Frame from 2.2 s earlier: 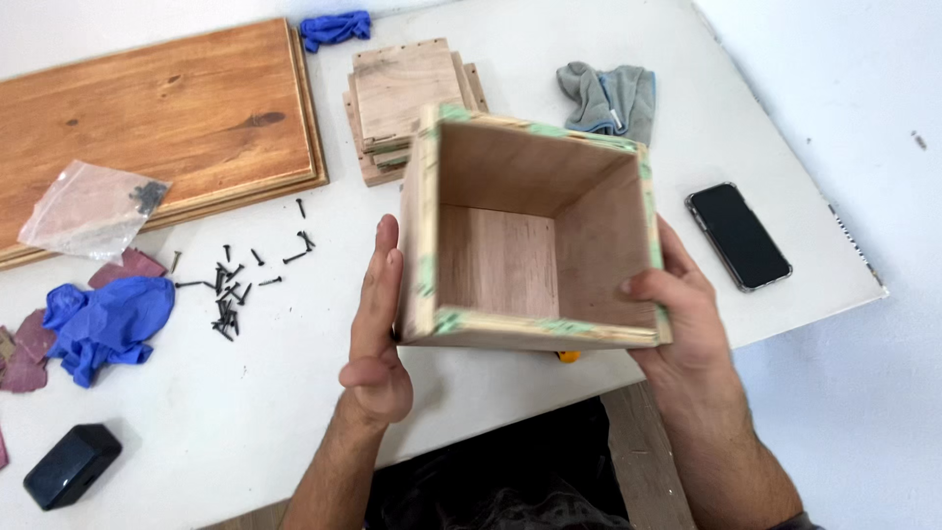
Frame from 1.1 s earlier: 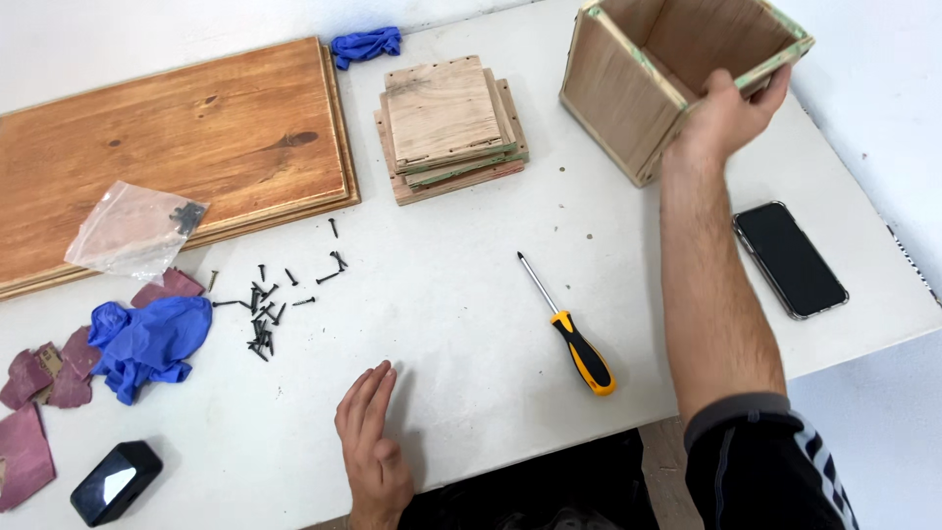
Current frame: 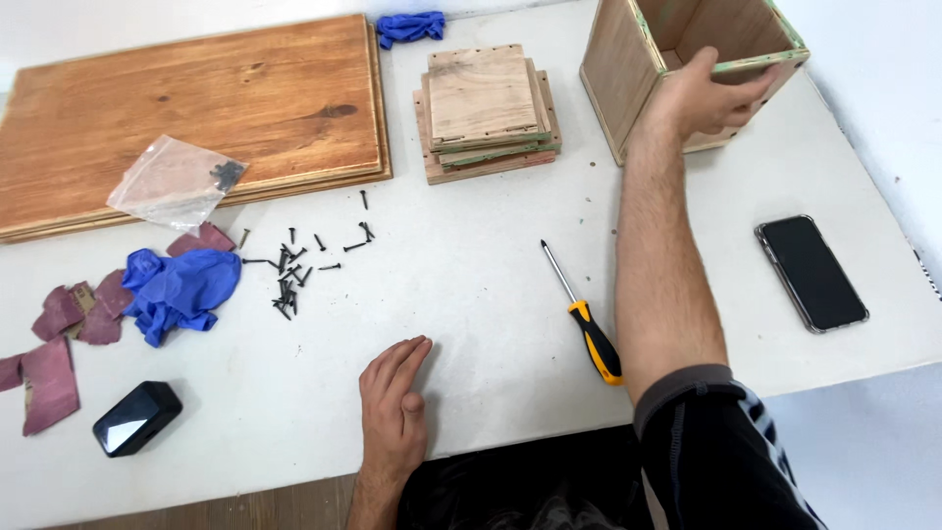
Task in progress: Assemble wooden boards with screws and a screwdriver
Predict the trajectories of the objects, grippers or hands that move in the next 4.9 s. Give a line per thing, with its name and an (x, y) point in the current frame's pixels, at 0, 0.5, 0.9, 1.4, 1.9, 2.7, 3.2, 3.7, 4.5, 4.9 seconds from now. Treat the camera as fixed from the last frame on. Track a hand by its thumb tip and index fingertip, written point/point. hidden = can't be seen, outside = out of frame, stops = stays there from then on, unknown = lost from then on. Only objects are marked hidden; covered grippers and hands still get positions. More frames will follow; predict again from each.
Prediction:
open plywood box: (684, 71) (661, 83) stops
small green-edged plywood board: (483, 97) (483, 97) (476, 108) (436, 353) (419, 354) (418, 345) (417, 343) (417, 341) stops
small green-edged plywood board: hidden hidden hidden (473, 107) (467, 115) (527, 77) (589, 138) (540, 126) (609, 229) (600, 315)
left hand: (413, 398)/(430, 344) (410, 401)/(427, 347) (404, 400)/(423, 349) (420, 374)/(338, 321) (395, 379)/(386, 365) (393, 372)/(382, 364) (394, 373)/(381, 362) (390, 372)/(376, 369) (386, 369)/(365, 348) (387, 369)/(362, 352)
right hand: (708, 65)/(775, 72) (468, 169)/(488, 73) (488, 164)/(477, 104) (492, 357)/(466, 336) (493, 166)/(508, 111) (558, 102)/(565, 105) (647, 139)/(623, 127) (588, 123)/(569, 142) (583, 205)/(532, 204) (656, 235)/(584, 252)

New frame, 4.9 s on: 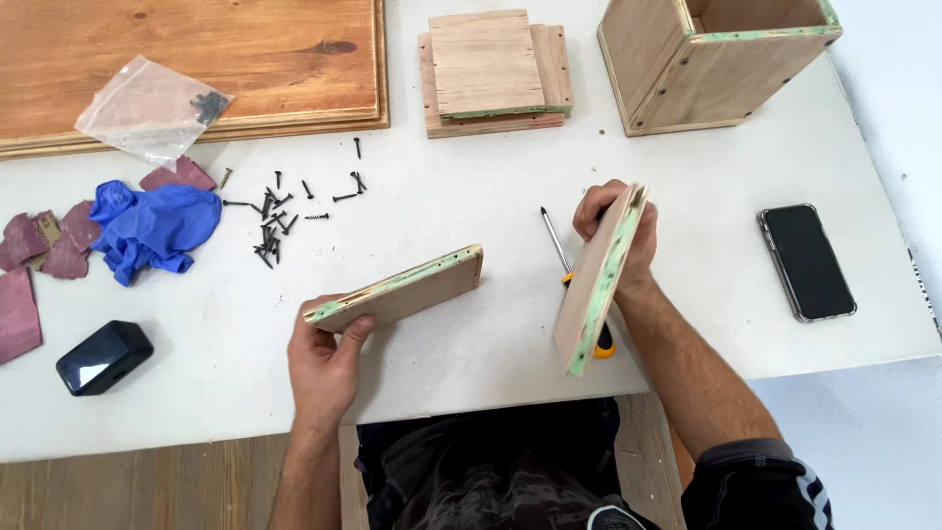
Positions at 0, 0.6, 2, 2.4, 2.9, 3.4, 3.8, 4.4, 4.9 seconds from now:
small green-edged plywood board: (400, 291) (412, 254) (460, 208) (476, 217) (473, 234) (471, 229) (462, 230) (445, 244) (452, 265)
small green-edged plywood board: (601, 280) (527, 347) (463, 303) (413, 311) (395, 323) (390, 317) (366, 319) (329, 328) (329, 334)
left hand: (371, 323)/(346, 303) (359, 243)/(352, 225) (442, 358)/(448, 300) (439, 324)/(438, 292) (478, 324)/(471, 301) (493, 320)/(498, 275) (490, 320)/(496, 274) (478, 303)/(484, 273) (470, 307)/(485, 276)
right hand: (665, 203)/(585, 217) (558, 381)/(538, 309) (477, 306)/(491, 249) (485, 307)/(509, 248) (487, 325)/(501, 273) (499, 345)/(499, 289) (463, 180)/(467, 190) (337, 217)/(324, 183) (319, 248)/(286, 194)

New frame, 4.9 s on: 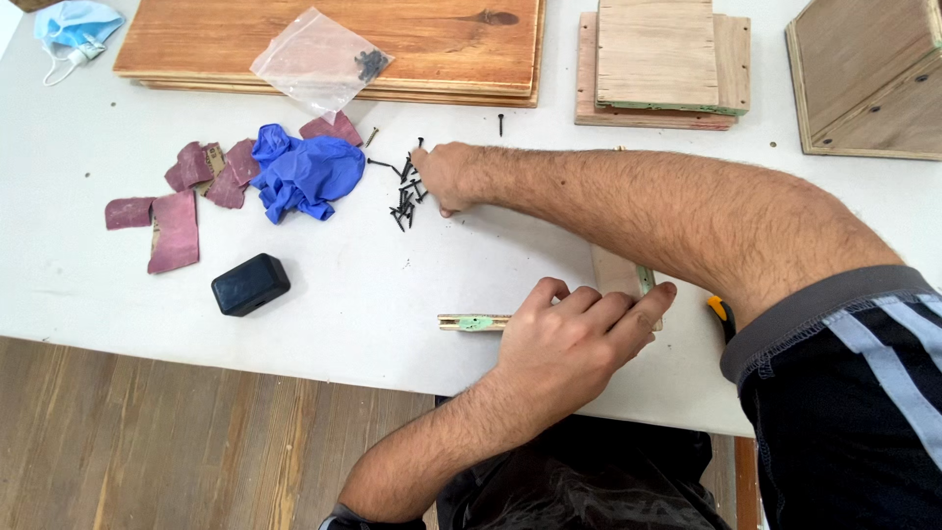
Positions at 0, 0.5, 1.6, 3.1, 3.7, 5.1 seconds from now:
small green-edged plywood board: (624, 268) (628, 267) (663, 236) (631, 231) (661, 236) (658, 235)
small bunch of black screws: hidden (455, 215) (769, 232) (782, 262) (764, 248) (727, 244)
left hand: (635, 316)/(664, 287) (631, 314)/(667, 286) (668, 328)/(681, 288) (660, 327)/(673, 281) stops
right hand: (447, 220)/(424, 161) (463, 198)/(448, 202) (747, 242)/(740, 235) (608, 330)/(616, 303) (723, 264)/(728, 233) (710, 311)/(703, 307)

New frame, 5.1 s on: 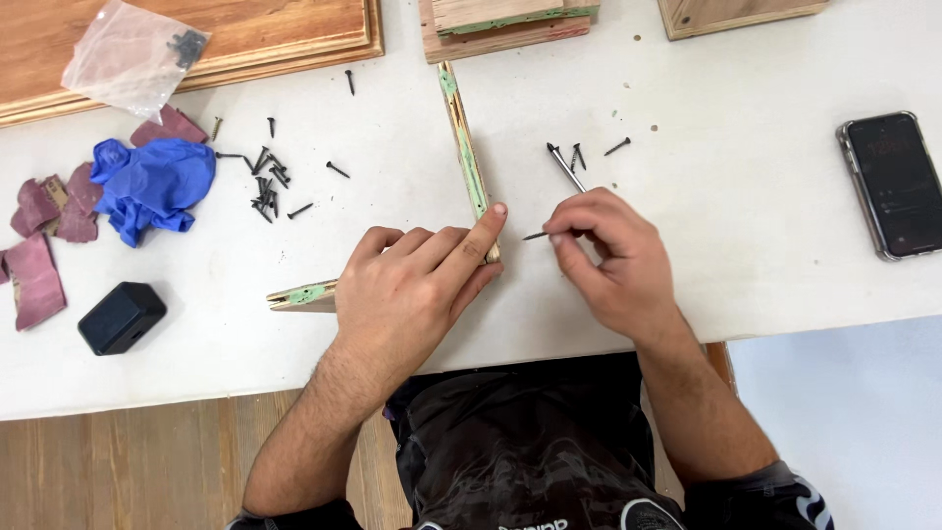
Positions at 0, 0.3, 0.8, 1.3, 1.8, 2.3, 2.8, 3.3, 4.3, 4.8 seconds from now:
black screw: (537, 236) (512, 249) (506, 253) (506, 253) (503, 254) (501, 254) hidden hidden hidden hidden
right hand: (555, 232)/(545, 229) (526, 247)/(517, 248) (516, 238)/(509, 249) (514, 249)/(507, 249) (517, 239)/(518, 269) (512, 244)/(508, 265) (511, 253)/(509, 268) (513, 253)/(512, 266) (510, 249)/(506, 272) (507, 249)/(510, 276)

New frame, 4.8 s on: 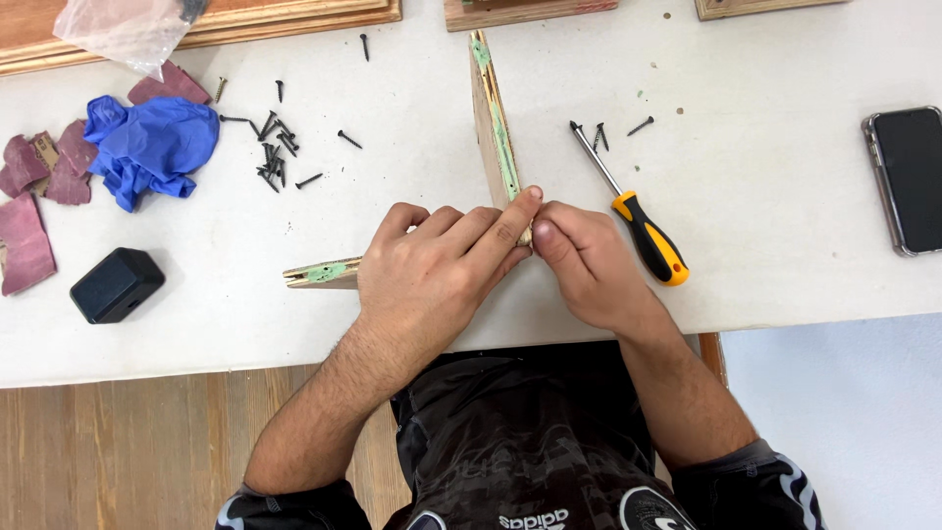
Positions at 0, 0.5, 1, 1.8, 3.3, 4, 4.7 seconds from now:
yellow and black screwdriver: (629, 208) (631, 207) (697, 234) (684, 232) (682, 207) stops
right hand: (539, 224)/(537, 253) (611, 269)/(657, 214) (775, 245)/(778, 238) (786, 218)/(781, 214) (813, 204)/(807, 159) (802, 185)/(750, 180) (818, 184)/(757, 178)

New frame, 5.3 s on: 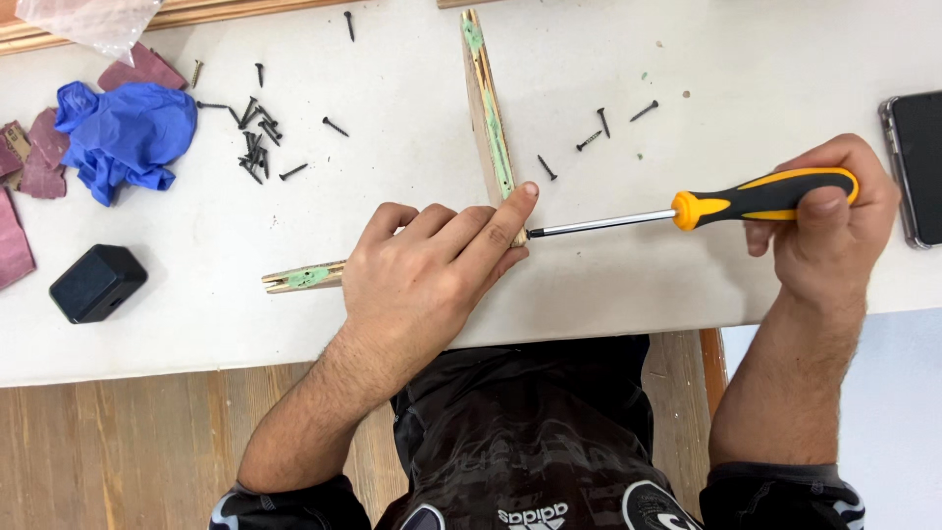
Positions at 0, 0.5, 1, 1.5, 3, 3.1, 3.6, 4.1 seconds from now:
yellow and black screwdriver: (690, 211) (684, 198) (694, 203) (685, 207) (630, 255) stops
left hand: (524, 236)/(526, 186) (524, 238)/(525, 188) (524, 238)/(526, 185) (522, 235)/(523, 186) (521, 240)/(518, 179) (522, 241)/(520, 179) (525, 236)/(505, 156) (519, 234)/(465, 225)
right hand: (829, 194)/(791, 179) (808, 195)/(811, 141) (825, 180)/(805, 148) (782, 159)/(778, 171) (501, 250)/(542, 252) (501, 250)/(541, 250) (498, 255)/(530, 243) (504, 266)/(528, 233)

